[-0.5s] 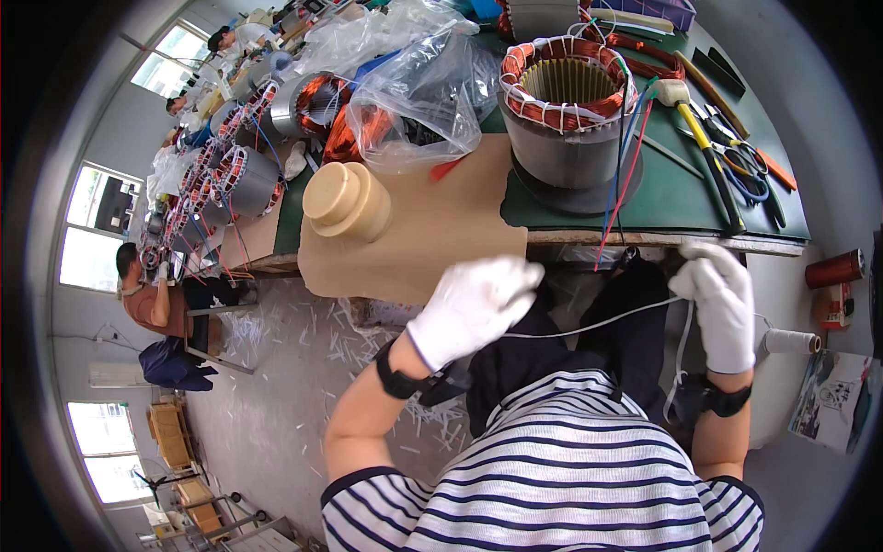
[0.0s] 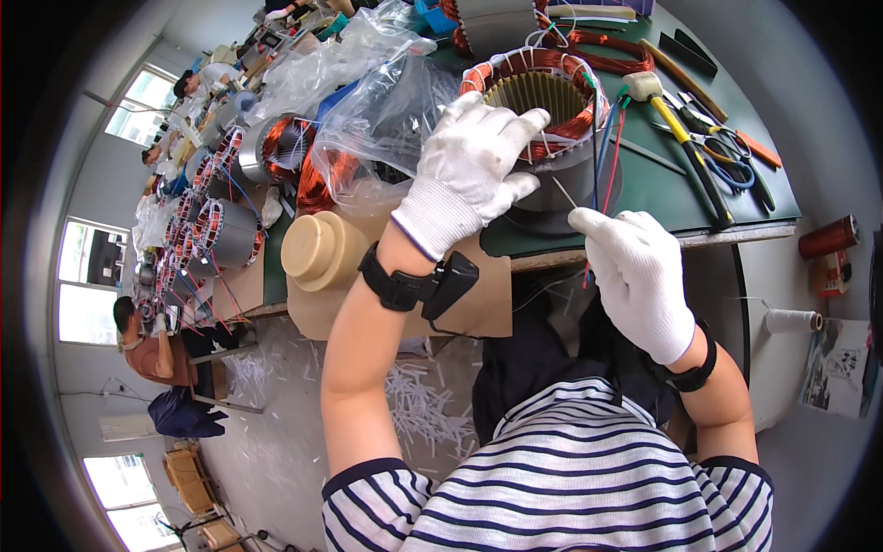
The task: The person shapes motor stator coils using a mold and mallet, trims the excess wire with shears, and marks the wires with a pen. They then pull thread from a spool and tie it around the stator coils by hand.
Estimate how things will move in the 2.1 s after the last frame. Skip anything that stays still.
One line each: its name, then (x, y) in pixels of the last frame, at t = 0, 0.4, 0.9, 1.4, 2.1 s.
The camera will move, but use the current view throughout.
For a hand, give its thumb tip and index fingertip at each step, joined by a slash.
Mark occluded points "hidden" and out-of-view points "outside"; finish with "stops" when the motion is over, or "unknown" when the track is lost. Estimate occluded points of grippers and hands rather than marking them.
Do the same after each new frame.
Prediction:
white lacing thread with needle: (568, 273) (555, 292) (581, 214) (631, 237) (569, 185)
left hand: (528, 176)/(543, 108) (544, 176)/(582, 101) (544, 199)/(509, 147) (526, 185)/(563, 191) (535, 203)/(556, 205)
right hand: (597, 241)/(580, 218) (558, 177)/(556, 157) (657, 94)/(635, 56) (697, 427)/(694, 430) (592, 234)/(600, 233)

